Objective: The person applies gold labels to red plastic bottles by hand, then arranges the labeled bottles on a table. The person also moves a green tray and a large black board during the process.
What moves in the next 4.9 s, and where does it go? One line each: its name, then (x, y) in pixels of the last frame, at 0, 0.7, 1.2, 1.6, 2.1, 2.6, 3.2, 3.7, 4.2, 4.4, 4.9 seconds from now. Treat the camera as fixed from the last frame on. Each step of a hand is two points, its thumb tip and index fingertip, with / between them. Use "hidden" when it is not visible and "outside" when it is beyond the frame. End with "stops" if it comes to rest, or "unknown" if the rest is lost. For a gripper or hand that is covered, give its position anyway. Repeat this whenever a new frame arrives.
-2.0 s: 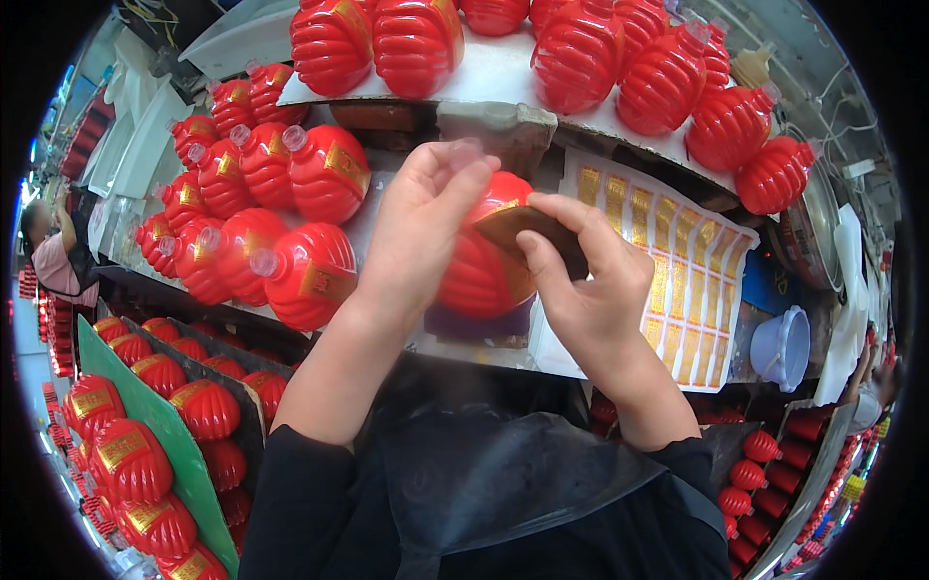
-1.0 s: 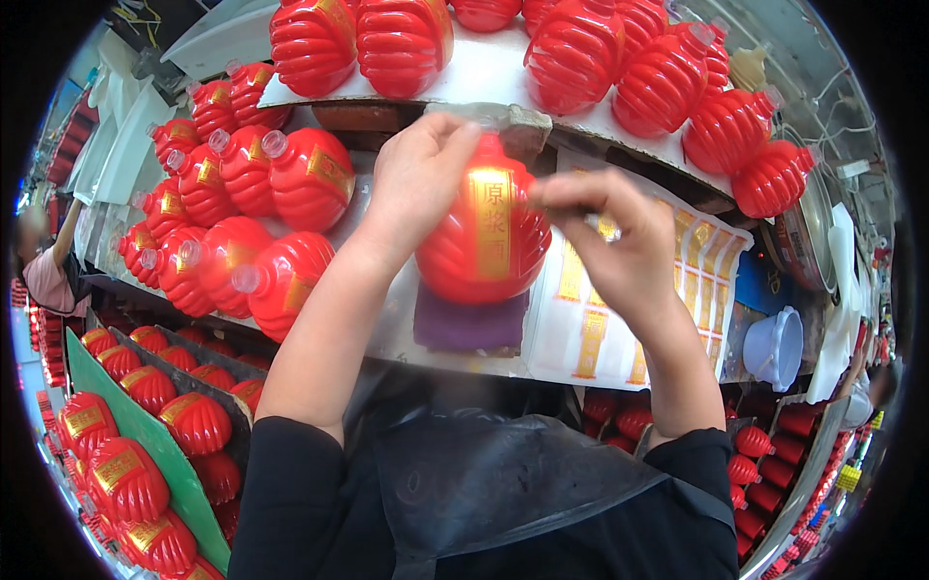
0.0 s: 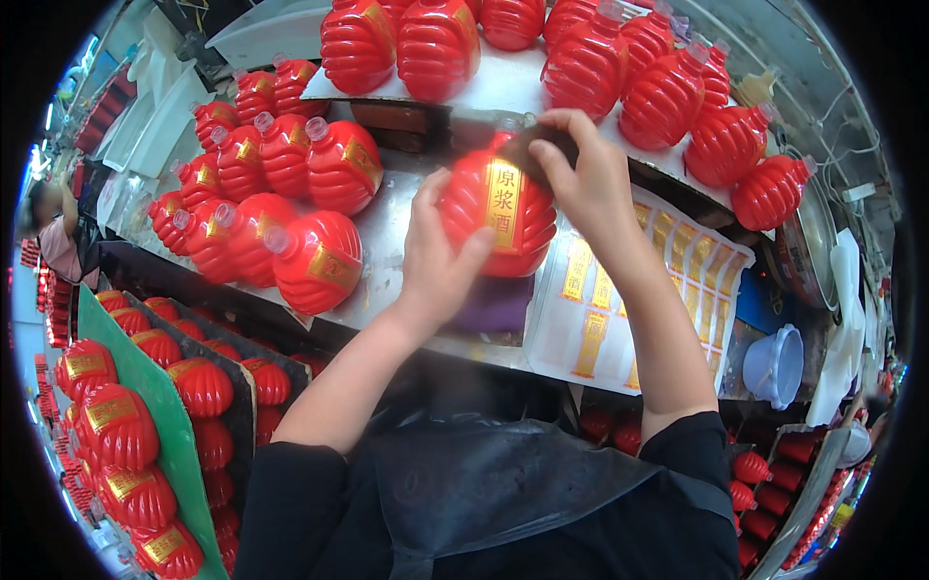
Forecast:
flat brown scraper: (534, 148) (485, 171) (541, 203) (531, 175) (541, 234) (476, 163) (596, 162) hidden hidden hidden hidden
left hand: (488, 233)/(442, 175) (438, 280)/(408, 234) (380, 362)/(379, 341) (336, 418)/(333, 411) (404, 453)/(401, 451) (413, 452)/(410, 452) (436, 487)/(435, 486) (410, 493)/(404, 495) (431, 494)/(429, 495) (442, 502)/(442, 502) (449, 550)/(447, 544)
right hand: (539, 146)/(547, 122) (505, 180)/(490, 163) (535, 228)/(529, 207) (540, 175)/(544, 146) (555, 233)/(541, 215) (514, 158)/(473, 138) (605, 132)/(587, 125) (619, 269)/(621, 251) (623, 256)/(618, 233) (631, 257)/(625, 233) (414, 196)/(405, 194)

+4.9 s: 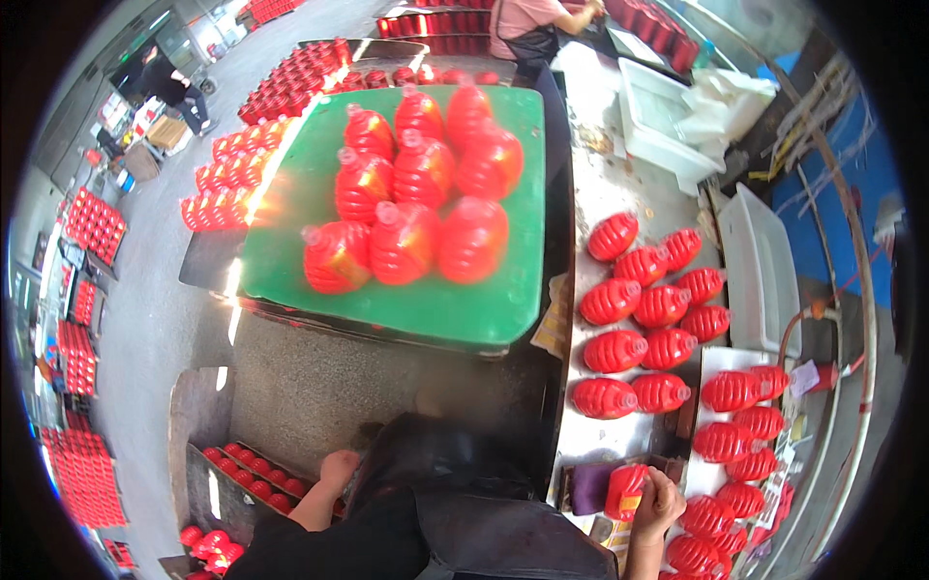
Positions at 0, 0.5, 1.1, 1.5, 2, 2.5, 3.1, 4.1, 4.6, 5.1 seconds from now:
red ribbed bottle with gold label: (337, 257) (337, 257) (321, 280) (268, 293) (164, 302) (167, 308) (168, 288) (190, 254) (180, 250) (180, 250)
red ribbed bottle with gold label: (404, 244) (404, 244) (415, 235) (324, 268) (202, 263) (183, 271) (192, 254) stops
red ribbed bottle with gold label: (472, 239) (470, 245) (557, 223) (570, 241) (462, 323) (225, 236) (217, 248) (223, 265) stops
red ribbed bottle with gold label: (489, 159) (489, 159) (492, 170) (513, 184) (428, 263) (219, 236) (197, 255) (207, 260) stops
left hand: (355, 460)/(357, 456) (311, 281)/(295, 246) (417, 260)/(409, 234) (313, 269)/(313, 258) (195, 272)/(191, 262) (172, 269)/(170, 265) (188, 253)/(186, 248) (175, 230)/(178, 227) (166, 247)/(165, 241) (165, 246)/(168, 242)
right hand: (650, 474)/(651, 470) (472, 224)/(471, 198) (503, 162)/(511, 131) (534, 164)/(546, 165) (469, 219)/(472, 220) (217, 226)/(226, 211) (198, 256)/(201, 247) (223, 249)/(226, 247) (220, 272)/(223, 261) (219, 271)/(221, 266)

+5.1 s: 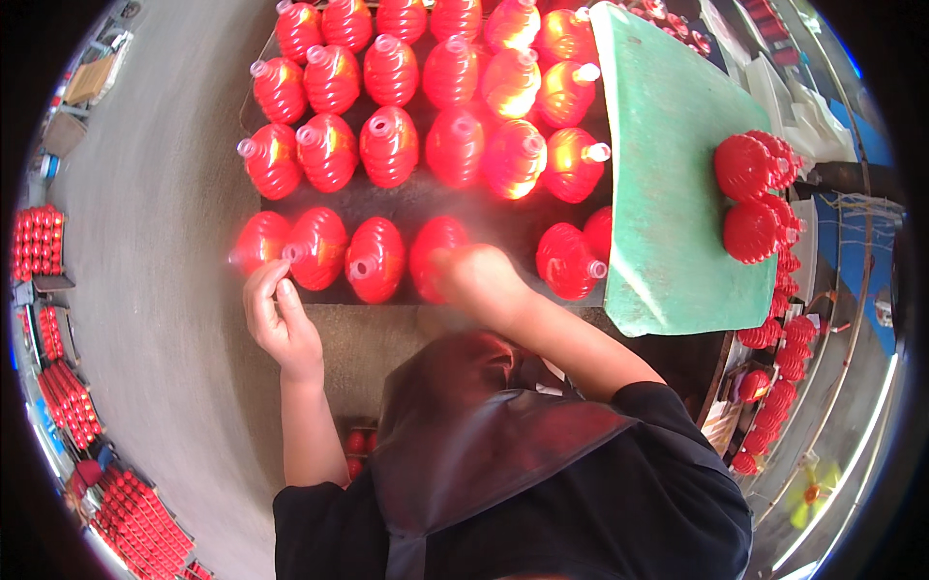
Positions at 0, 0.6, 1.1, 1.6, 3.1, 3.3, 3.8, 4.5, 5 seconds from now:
red ribbed bottle with gold label: (755, 232) (755, 232) (760, 246) (631, 279) (718, 285) stops
red ribbed bottle with gold label: (778, 227) (778, 227) (778, 227) (762, 218) (793, 240) (790, 222) (804, 225) (822, 236) (800, 235)
red ribbed bottle with gold label: (766, 163) (766, 163) (766, 163) (766, 163) (766, 163) (766, 163) (765, 164) (814, 207) (776, 203)
red ribbed bottle with gold label: (781, 166) (781, 166) (781, 166) (781, 166) (781, 166) (781, 166) (805, 182) (811, 206) (787, 207)
left hand: (282, 279)/(285, 265) (709, 207)/(717, 183) (771, 239)/(771, 229) (624, 304)/(634, 287) (763, 157)/(760, 127) (762, 137)/(756, 117) (770, 152)/(766, 138) (818, 208)/(819, 196) (782, 205)/(782, 197)
right hand: (442, 282)/(449, 274) (674, 316)/(691, 287) (786, 230)/(798, 216) (787, 212)/(790, 199) (806, 193)/(803, 185) (793, 161)/(793, 142) (813, 169)/(808, 165) (811, 198)/(811, 193) (784, 202)/(786, 201)

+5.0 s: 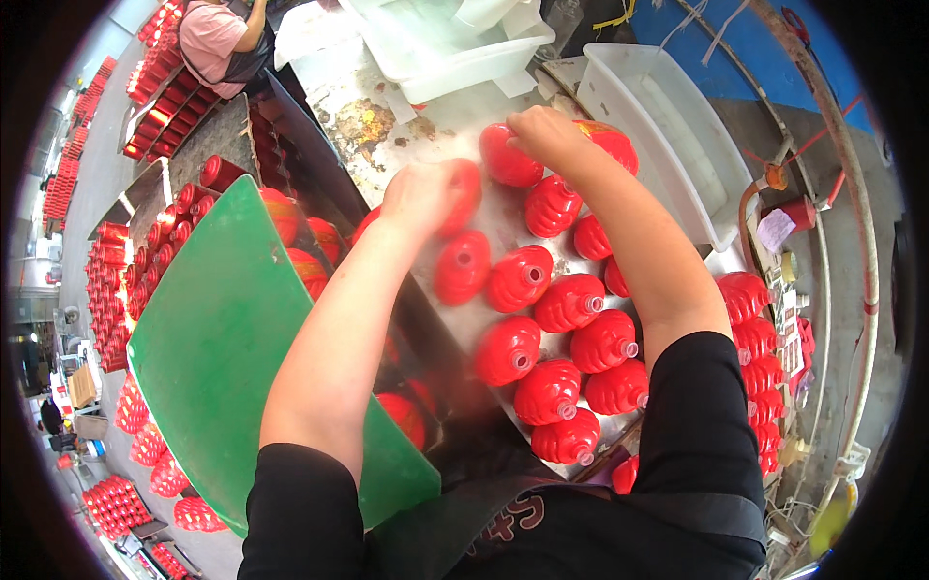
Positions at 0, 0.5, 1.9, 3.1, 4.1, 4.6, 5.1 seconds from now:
green tray: (254, 362) (254, 362) (269, 390) (351, 400) (447, 317) (437, 306) (343, 375)
red ribbed bottle with gold label: (607, 149) (595, 168) (463, 201) (463, 201) (463, 201) (463, 201) hidden
left hand: (461, 193)/(458, 172) (412, 163)/(414, 155) (208, 467)/(211, 463) (307, 409)/(242, 339) (344, 507)/(341, 481) (325, 505)/(319, 483) (229, 499)/(221, 489)
right hand: (515, 141)/(523, 132) (583, 109)/(587, 112) (414, 354)/(415, 346) (405, 395)/(394, 349) (487, 336)/(498, 332) (485, 346)/(490, 334) (443, 357)/(431, 331)

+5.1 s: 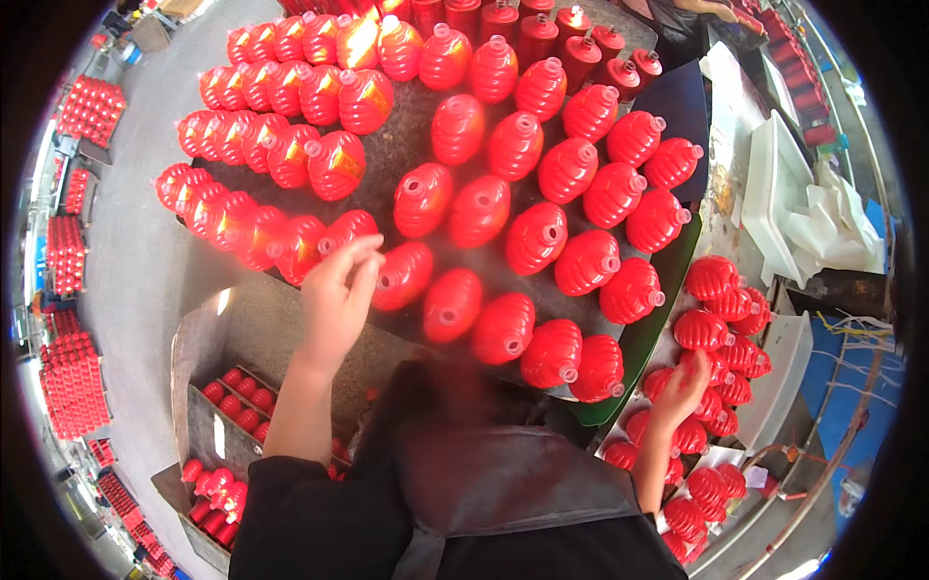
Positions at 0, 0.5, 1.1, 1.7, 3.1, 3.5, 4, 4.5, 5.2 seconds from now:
red ribbed bottle with gold label: (350, 238) (300, 245) stops
red ribbed bottle with gold label: (399, 275) (399, 275) (406, 266) (442, 155) (473, 132) (465, 128) stops
left hand: (376, 262)/(379, 240) (342, 251)/(342, 224) (302, 264)/(297, 239) (301, 265)/(293, 242) (398, 233)/(400, 195) (432, 204)/(433, 183) (409, 247)/(407, 217) (454, 336)/(470, 307) (453, 336)/(459, 323)
right hand: (678, 365)/(693, 349) (457, 174)/(453, 142) (347, 268)/(351, 248) (384, 140)/(391, 123) (473, 120)/(491, 104) (484, 219)/(499, 203) (491, 230)/(513, 205) (498, 350)/(525, 326) (498, 352)/(516, 338)

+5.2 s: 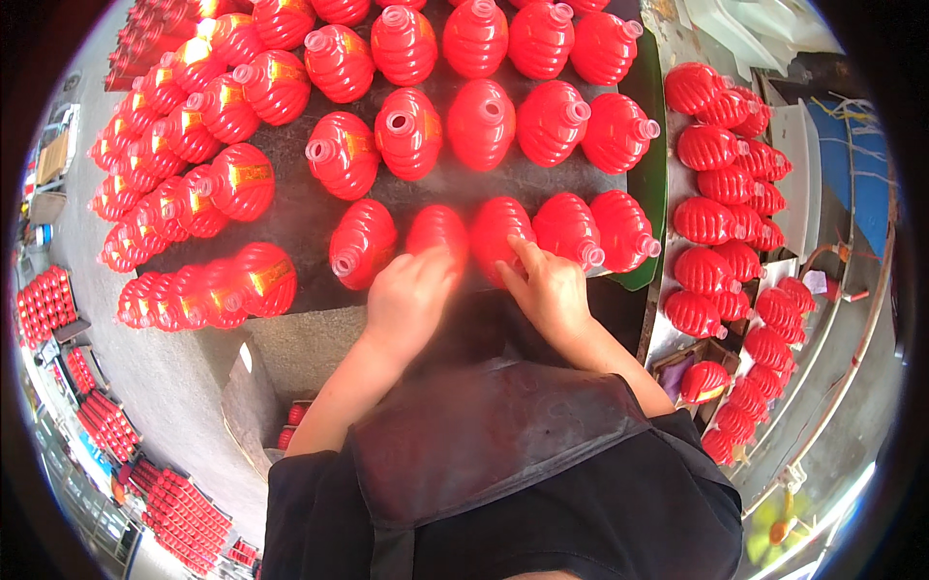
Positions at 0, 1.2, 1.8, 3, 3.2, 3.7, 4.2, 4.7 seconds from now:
left hand: (449, 277)/(446, 262) (382, 275)/(365, 258) (269, 286)/(247, 280) (232, 175)/(205, 167) (218, 181)/(205, 175) (200, 174)/(176, 168) (713, 244)/(729, 224) (729, 241)/(731, 235)
right hand: (505, 267)/(517, 242) (448, 273)/(449, 244) (460, 271)/(457, 231) (594, 291)/(596, 271) (587, 299)/(588, 278) (694, 286)/(705, 273) (712, 272)/(721, 279) (713, 271)/(721, 277)

